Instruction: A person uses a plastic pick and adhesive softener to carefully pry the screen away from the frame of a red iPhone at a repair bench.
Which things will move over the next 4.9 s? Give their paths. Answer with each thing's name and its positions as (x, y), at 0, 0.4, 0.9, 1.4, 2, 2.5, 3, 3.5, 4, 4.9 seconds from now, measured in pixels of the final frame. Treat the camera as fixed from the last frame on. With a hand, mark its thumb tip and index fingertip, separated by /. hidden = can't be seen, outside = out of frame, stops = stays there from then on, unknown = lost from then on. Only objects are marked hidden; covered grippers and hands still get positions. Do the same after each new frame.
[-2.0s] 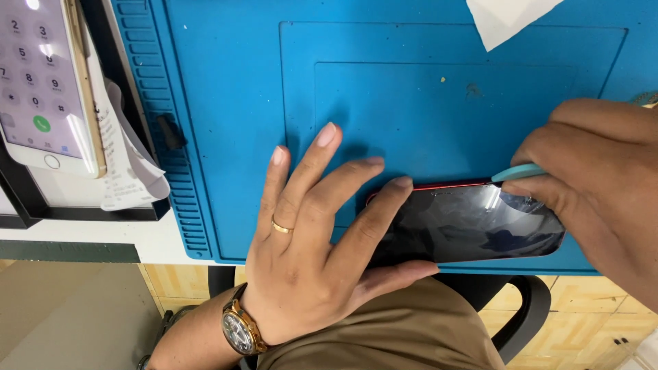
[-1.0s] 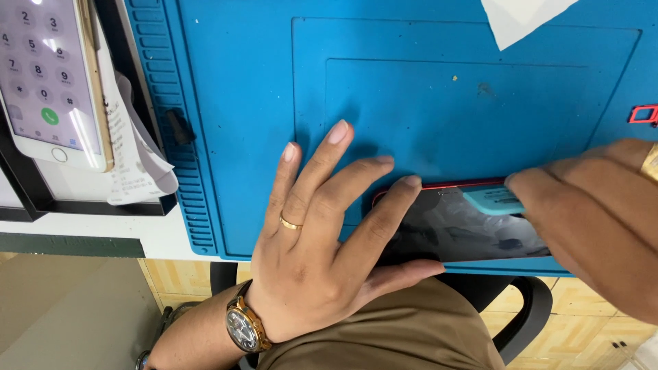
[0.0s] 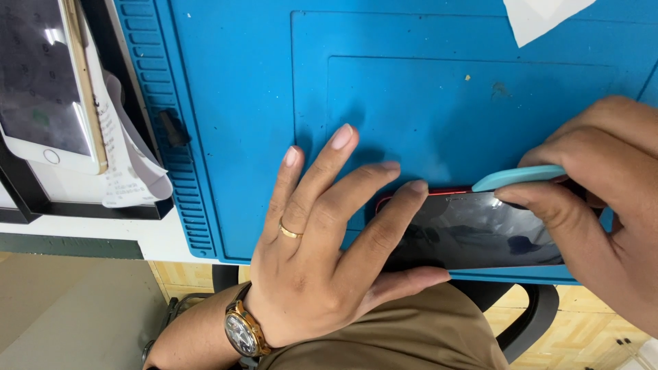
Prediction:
red iPhone: (476, 229) (476, 231) (477, 230) (474, 233) (476, 233) (477, 235) (475, 230) (479, 232) (503, 245) (539, 277)
teal pry pick with metal blade: (517, 178) (516, 175) (515, 219) (513, 184) (514, 175) (508, 171) (500, 215) (515, 174) (552, 269) (579, 338)
left hand: (455, 279)/(420, 193) (453, 280)/(419, 194) (454, 278)/(420, 194) (453, 282)/(417, 197) (455, 283)/(420, 196) (452, 285)/(416, 196) (450, 283)/(417, 194) (454, 282)/(420, 194) (461, 264)/(422, 234) (478, 265)/(481, 255)
right hand: (508, 197)/(514, 169) (503, 192)/(521, 170) (532, 247)/(520, 180) (496, 212)/(512, 162) (491, 202)/(517, 160) (486, 200)/(528, 167) (536, 264)/(519, 194) (506, 200)/(518, 170) (543, 259)/(520, 187) (552, 299)/(576, 251)

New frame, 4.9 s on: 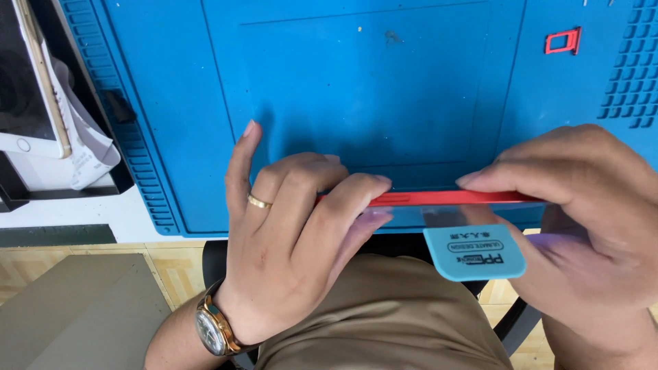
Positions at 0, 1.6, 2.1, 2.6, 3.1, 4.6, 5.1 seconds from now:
red iPhone: (437, 200) (437, 174) (407, 178) (421, 183) (413, 185) (435, 228) (427, 227)
teal pry pick with metal blade: (473, 249) (514, 150) (512, 131) (512, 166) hidden (467, 300) (486, 292)
left hand: (386, 198)/(375, 182) (387, 202)/(364, 134) (388, 201)/(367, 137) (380, 202)/(366, 144) (371, 189)/(375, 172) (368, 244)/(381, 240) (386, 247)/(379, 235)
right hand: (455, 222)/(472, 176) (535, 134)/(548, 156) (483, 133)/(502, 151) (496, 161)/(492, 129) unknown

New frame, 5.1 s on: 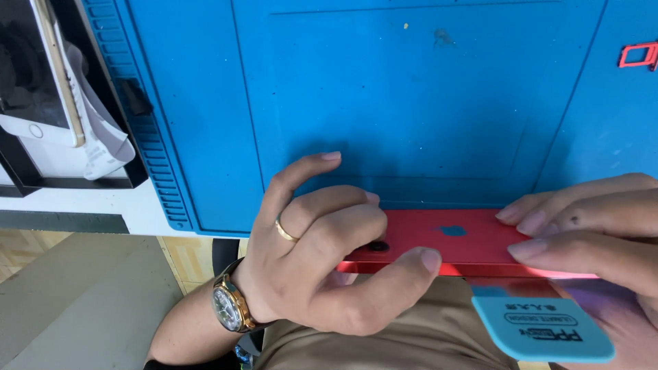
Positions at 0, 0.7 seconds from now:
red iPhone: (473, 244) (497, 249)
teal pry pick with metal blade: (539, 324) (539, 338)
left hand: (427, 263)/(426, 253) (486, 284)/(485, 259)
right hand: (516, 320)/(516, 239) (497, 293)/(521, 248)

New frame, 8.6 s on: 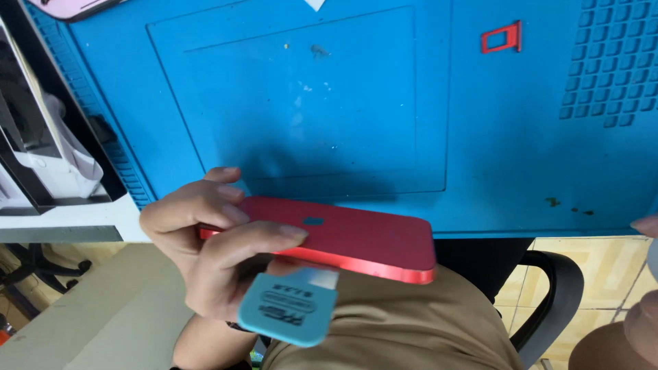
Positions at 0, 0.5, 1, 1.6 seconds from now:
teal pry pick with metal blade: (289, 305) (339, 286) (340, 284) (354, 277)
needle-tip squeeze bottle: hidden hidden (630, 284) outside
left hand: (301, 267)/(291, 223) (287, 271)/(315, 233) (286, 272)/(318, 230) (302, 263)/(328, 225)

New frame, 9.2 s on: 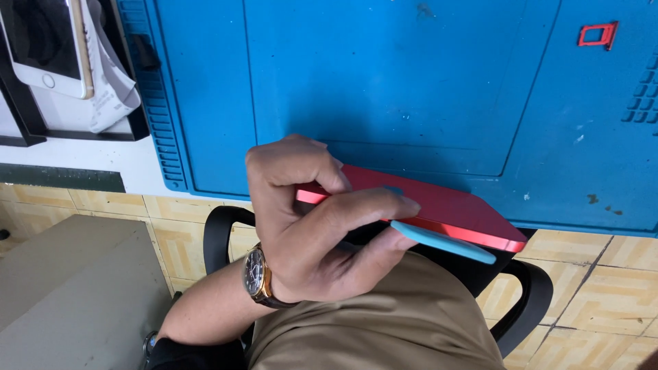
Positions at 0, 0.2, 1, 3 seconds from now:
red iPhone: (413, 206) (412, 214) (405, 220) (401, 208)
teal pry pick with metal blade: (442, 242) (442, 254) (436, 266) hidden
left hand: (399, 233)/(405, 197) (398, 247)/(409, 208) (385, 251)/(401, 206) (347, 168)/(347, 180)

